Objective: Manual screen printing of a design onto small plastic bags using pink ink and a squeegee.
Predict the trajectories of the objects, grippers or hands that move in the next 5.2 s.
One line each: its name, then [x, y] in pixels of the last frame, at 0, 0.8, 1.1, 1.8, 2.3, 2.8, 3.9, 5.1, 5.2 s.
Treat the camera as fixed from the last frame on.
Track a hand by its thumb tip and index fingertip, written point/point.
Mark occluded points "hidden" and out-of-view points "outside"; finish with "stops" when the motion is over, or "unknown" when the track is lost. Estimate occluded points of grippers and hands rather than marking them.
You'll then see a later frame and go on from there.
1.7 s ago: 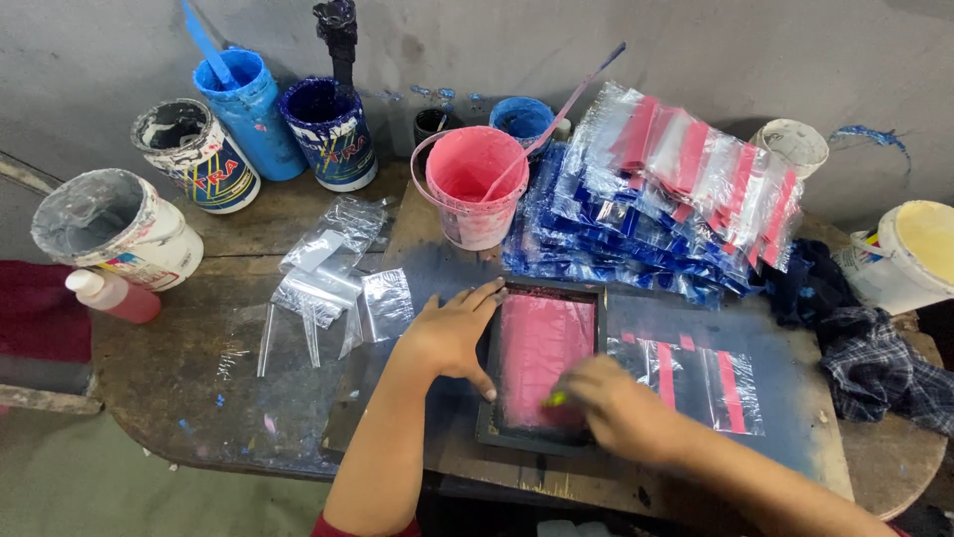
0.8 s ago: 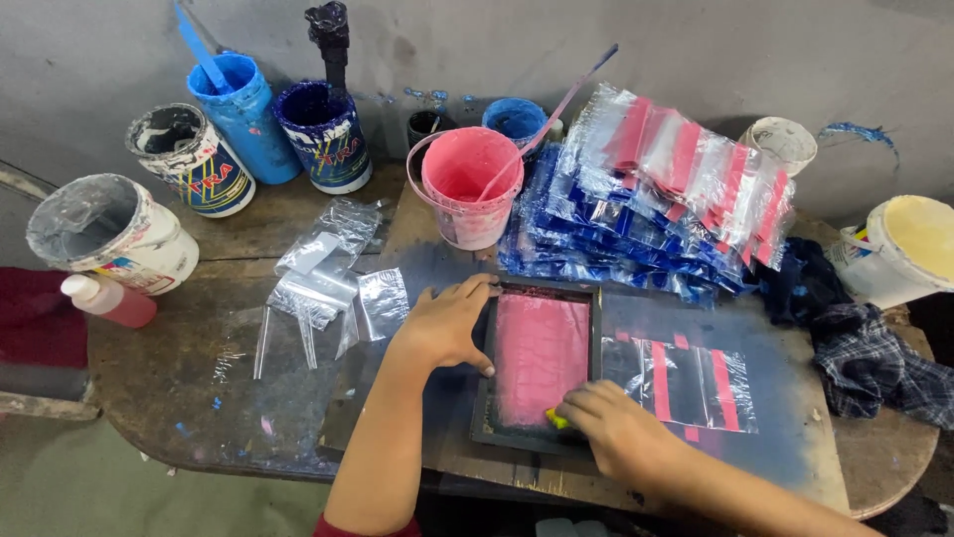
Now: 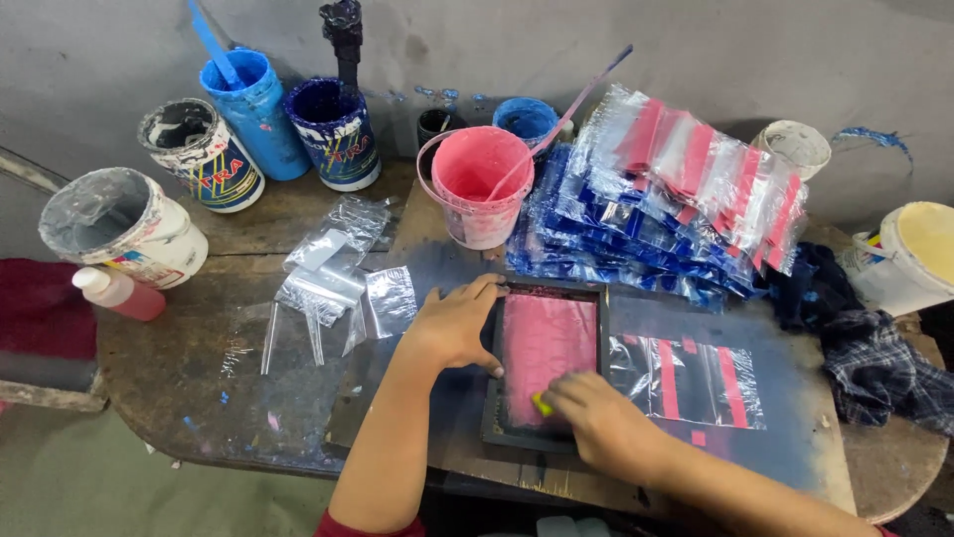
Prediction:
small yellow squeegee: [543, 403] [527, 371] [537, 419] [545, 316] [543, 412] [564, 331] [543, 367] [545, 408] [548, 356]
left hand: [503, 378]/[499, 298] [501, 379]/[498, 289] [501, 379]/[499, 287] [500, 398]/[494, 317] [494, 400]/[500, 288] [494, 401]/[499, 295] [497, 401]/[497, 316] [497, 402]/[501, 287] [499, 400]/[497, 315]
right hand: [573, 416]/[543, 398] [554, 382]/[520, 366] [568, 418]/[529, 410] [567, 326]/[550, 313] [587, 417]/[541, 404] [594, 344]/[564, 325] [570, 378]/[542, 365] [581, 418]/[542, 414] [574, 372]/[552, 364]

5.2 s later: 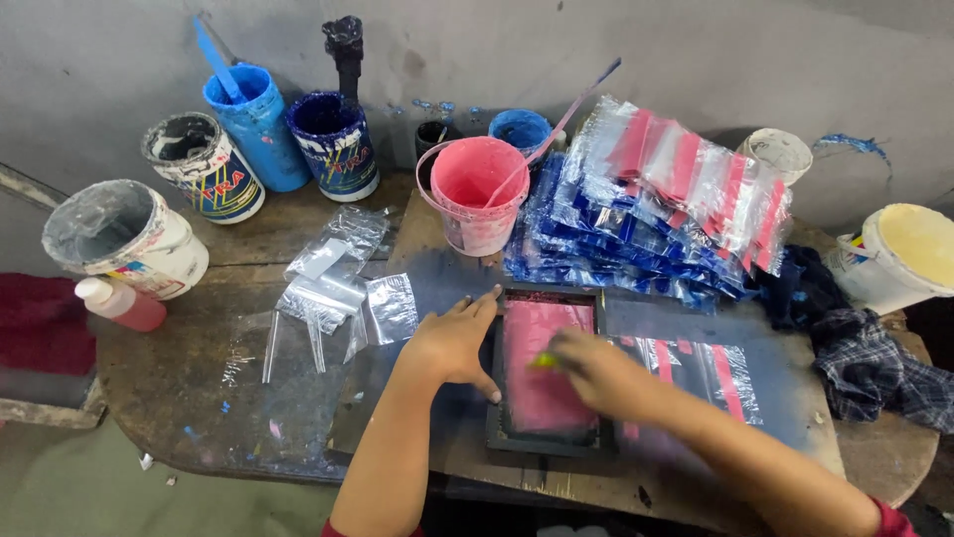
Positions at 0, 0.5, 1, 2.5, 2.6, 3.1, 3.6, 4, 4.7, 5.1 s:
small yellow squeegee: [544, 359] [546, 293] [536, 284] stops
black printing screen with pink mesh: [549, 370] [550, 372] [534, 372] [543, 366] [543, 366] [542, 363] [510, 370] [435, 371] [413, 370] [358, 334]
left hand: [496, 403]/[493, 320] [511, 328]/[487, 329] [509, 340]/[478, 357] [506, 333]/[477, 346] [506, 333]/[476, 346] [505, 330]/[477, 346] [461, 335]/[430, 343] [389, 335]/[365, 351] [376, 341]/[347, 352] [449, 342]/[442, 329]
right hand: [570, 375]/[548, 367] [555, 278]/[550, 270] [677, 365]/[654, 361] [666, 384]/[631, 378] [667, 383]/[632, 378] [671, 388]/[633, 378] [603, 409]/[572, 386] [525, 414]/[488, 388] [527, 389]/[496, 361] [703, 330]/[685, 306]

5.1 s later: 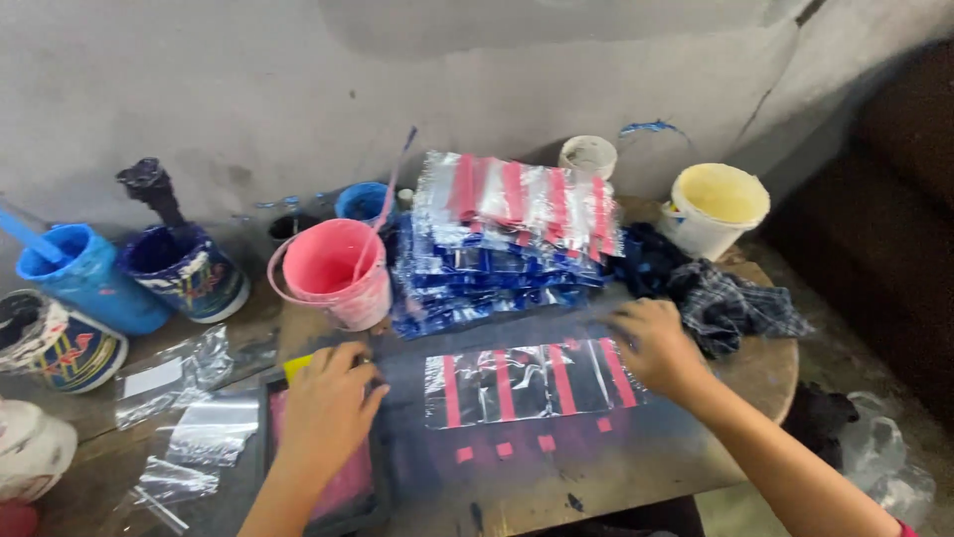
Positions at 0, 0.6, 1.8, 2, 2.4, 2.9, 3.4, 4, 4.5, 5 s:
strip of clear bags with pink stripes: [534, 382] [565, 378] [660, 152] [661, 150] [580, 297] stops
dark plaid cloth: [727, 306] [727, 306] [727, 306] [727, 306] [727, 306] [727, 306] [796, 441] [748, 484] [735, 432] [736, 419]
left hand: [382, 392]/[375, 381] [466, 348]/[459, 342] [528, 136]/[535, 131] [538, 136]/[543, 128] [528, 168]/[551, 147] [441, 298]/[456, 288] [450, 333]/[475, 333] [481, 330]/[491, 334] [464, 353]/[468, 348] [464, 364]/[470, 357]
right hand: [619, 340]/[600, 320] [657, 361]/[659, 352] [701, 203]/[709, 200] [699, 204]/[700, 204] [729, 257]/[733, 252] [711, 355]/[700, 338] [718, 369]/[726, 359] [624, 385]/[611, 375] [620, 359]/[605, 360] [630, 356]/[609, 351]

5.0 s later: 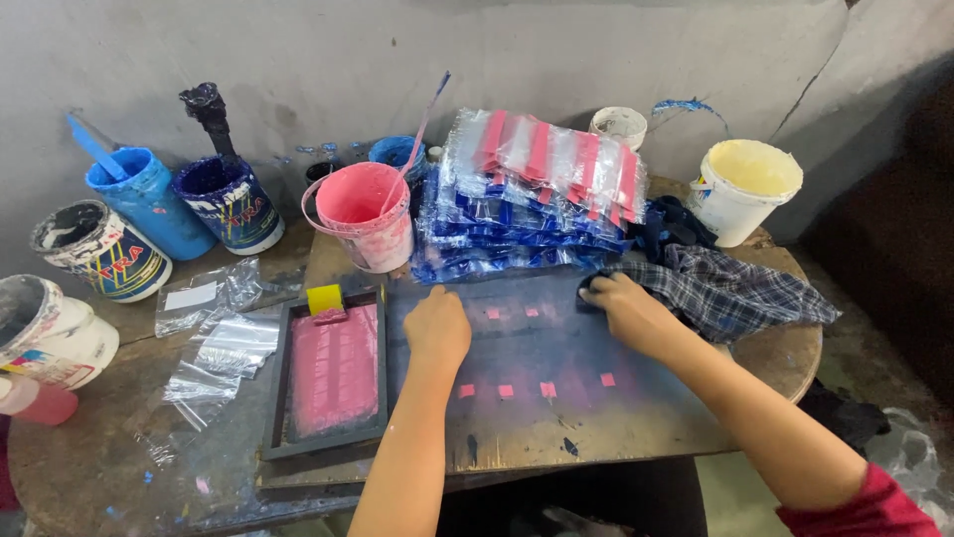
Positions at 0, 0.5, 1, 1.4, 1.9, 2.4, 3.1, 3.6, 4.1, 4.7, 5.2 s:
dark plaid cloth: [713, 292] [711, 299] [715, 292] [712, 316] [714, 315] [714, 313] [711, 317] [713, 320] [692, 332] [683, 331] [680, 332]
right hand: [609, 304]/[587, 302] [625, 365]/[607, 363] [598, 303]/[579, 305] [643, 415]/[612, 396] [641, 401]/[603, 378] [639, 376]/[615, 373] [636, 390]/[608, 358] [630, 402]/[599, 368] [580, 418]/[544, 378] [585, 427]/[548, 390] [595, 445]/[552, 402]

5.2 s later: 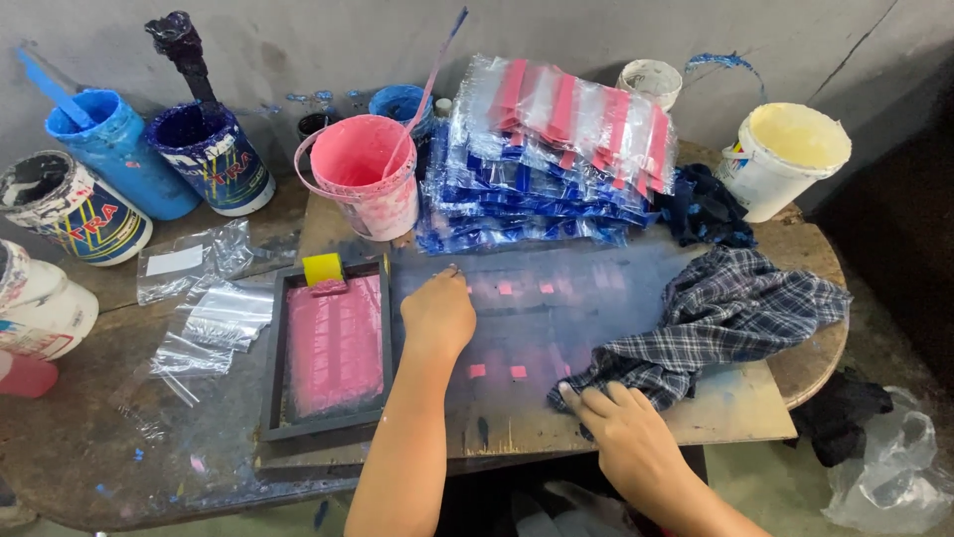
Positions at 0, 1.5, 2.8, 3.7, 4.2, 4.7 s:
dark plaid cloth: [718, 321] [721, 319] [745, 312] [720, 288] [726, 287] [731, 286]
right hand: [611, 429]/[567, 384] [570, 397]/[565, 357] [689, 389]/[651, 367] [580, 278]/[546, 274] [589, 291]/[557, 288] [601, 291]/[557, 294]

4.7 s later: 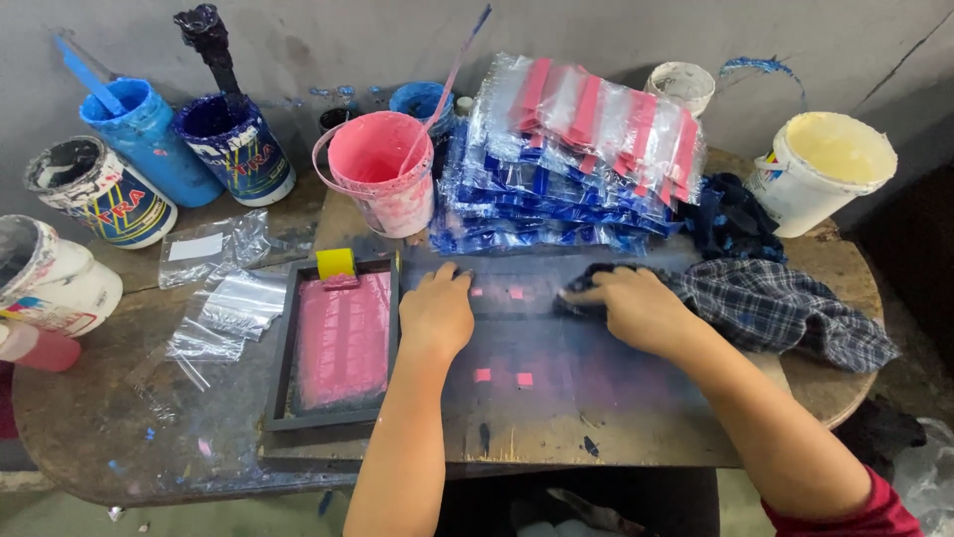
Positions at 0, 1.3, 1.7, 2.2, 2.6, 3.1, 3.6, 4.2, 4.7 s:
dark plaid cloth: [753, 306] [721, 296] [723, 295] [715, 296] [726, 296] [720, 295] [730, 294] stops
right hand: [615, 302]/[569, 302] [564, 293]/[528, 295] [550, 284]/[515, 274] [554, 286]/[540, 268] [557, 271]/[548, 269] [537, 299]/[519, 294] [561, 276]/[519, 273] [552, 281]/[513, 284] [545, 281]/[509, 278]

